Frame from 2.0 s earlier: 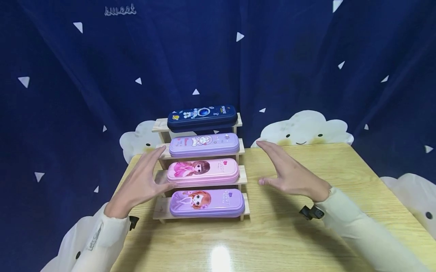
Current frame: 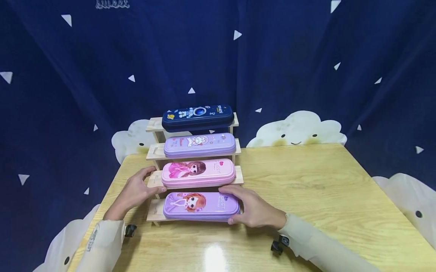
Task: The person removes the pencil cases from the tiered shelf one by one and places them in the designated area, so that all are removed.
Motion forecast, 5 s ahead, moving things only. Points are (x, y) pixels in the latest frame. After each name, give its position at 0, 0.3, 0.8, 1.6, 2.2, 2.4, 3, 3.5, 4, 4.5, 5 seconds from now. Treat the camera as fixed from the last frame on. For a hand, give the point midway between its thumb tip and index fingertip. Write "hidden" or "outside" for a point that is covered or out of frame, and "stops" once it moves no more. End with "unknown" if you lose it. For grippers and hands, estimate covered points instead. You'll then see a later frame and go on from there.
purple pencil case with orange-haired girl: (201, 205) (200, 206) (201, 209) (223, 208) (257, 164) (269, 153) (264, 166) (262, 173) stops
right hand: (225, 205) (213, 207) (212, 208) (236, 210) (270, 171) (279, 161) (270, 170) (267, 174) (265, 175) (281, 159) (281, 138)

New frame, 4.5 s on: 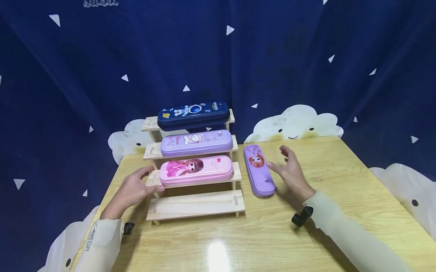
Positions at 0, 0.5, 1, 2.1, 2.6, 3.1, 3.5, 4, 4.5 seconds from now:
pink pencil case with princess: (196, 169) (196, 169) (196, 169) (195, 174) (195, 173) (195, 174) (199, 174) (220, 173) (255, 143)
right hand: (278, 154) (277, 133) (251, 128) (218, 169) (211, 173) (212, 174) (215, 175) (238, 175) (275, 147)

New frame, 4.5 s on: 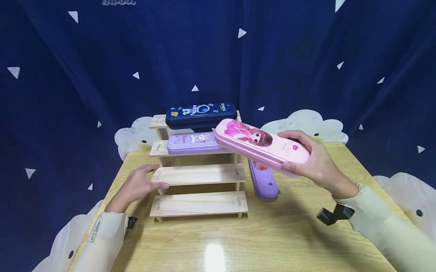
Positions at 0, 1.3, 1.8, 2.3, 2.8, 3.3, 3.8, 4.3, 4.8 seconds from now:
pink pencil case with princess: (262, 144) (304, 136) (290, 160) (287, 166) (286, 167) (286, 168) (285, 172) stops
right hand: (282, 149) (311, 143) (297, 165) (291, 173) (290, 175) (293, 173) (295, 154) (280, 127) (242, 130)

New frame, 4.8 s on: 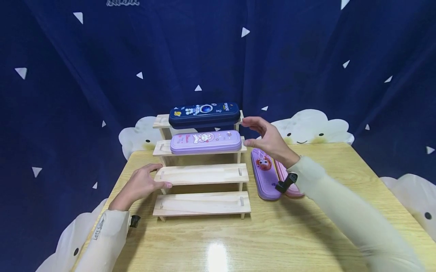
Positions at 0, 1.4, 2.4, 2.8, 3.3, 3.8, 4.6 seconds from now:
lavender pencil case with bunny: (206, 141) (203, 144) (213, 144) (221, 146) (245, 123) (288, 104) (329, 127)
right hand: (245, 130) (221, 144) (230, 149) (238, 150) (263, 132) (299, 115) (336, 137)

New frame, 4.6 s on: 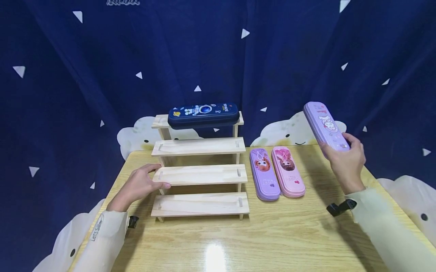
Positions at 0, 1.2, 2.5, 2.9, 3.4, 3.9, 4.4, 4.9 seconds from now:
lavender pencil case with bunny: (328, 128) (312, 167) (305, 156) stops
right hand: (334, 138) (318, 175) (319, 122) (292, 96) (248, 89) (225, 100) (221, 109) (223, 117)

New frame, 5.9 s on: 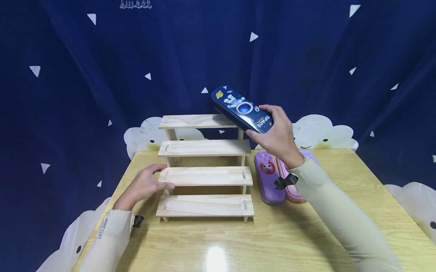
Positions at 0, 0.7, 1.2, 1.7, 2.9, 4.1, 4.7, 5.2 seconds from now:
navy astronaut pencil case: (243, 110) (282, 107) (310, 111) (340, 127) (338, 168) (333, 170) (330, 171) hidden
right hand: (256, 119) (293, 116) (320, 120) (350, 135) (349, 174) (342, 176) (339, 175) unknown

